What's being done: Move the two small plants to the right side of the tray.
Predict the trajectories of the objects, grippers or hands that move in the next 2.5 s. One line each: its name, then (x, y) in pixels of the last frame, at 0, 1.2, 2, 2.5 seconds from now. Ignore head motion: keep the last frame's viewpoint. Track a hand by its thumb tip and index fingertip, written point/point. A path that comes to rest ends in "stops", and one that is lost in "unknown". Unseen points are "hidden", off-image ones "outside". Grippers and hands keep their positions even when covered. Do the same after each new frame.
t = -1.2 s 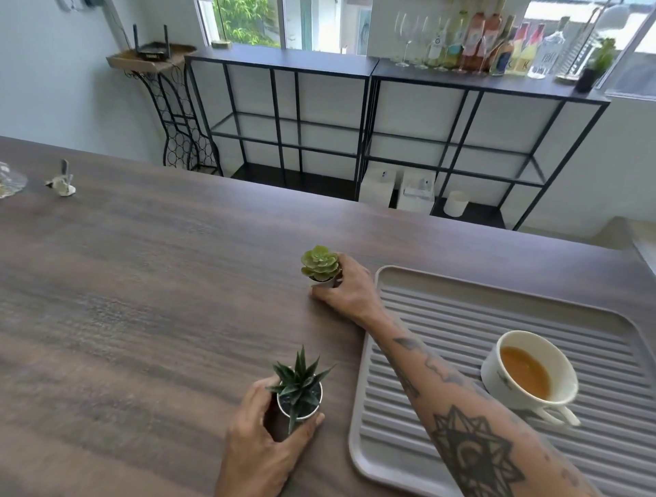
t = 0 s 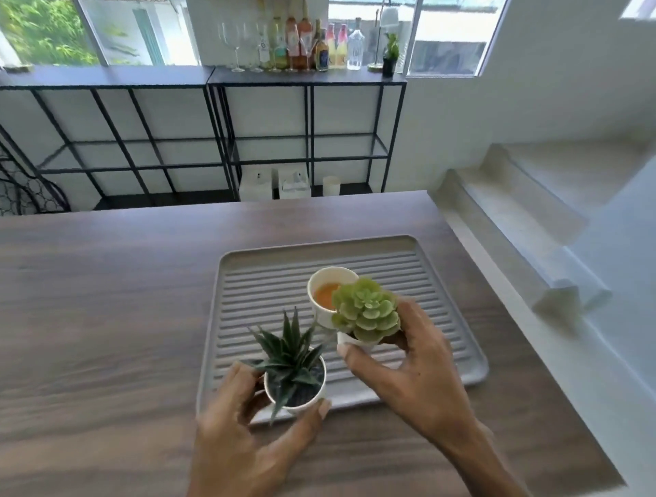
light green rosette succulent in white pot: (365, 315) (505, 296) stops
dark spiky succulent in white pot: (293, 371) (608, 364) (602, 372) (602, 372)
left hand: (330, 416)/(302, 370) (585, 386)/(537, 358) (453, 435)/(452, 432) (288, 302)/(264, 281)
right hand: (343, 346)/(359, 307) (499, 320)/(487, 284) (551, 284)/(544, 262) (404, 272)/(406, 243)

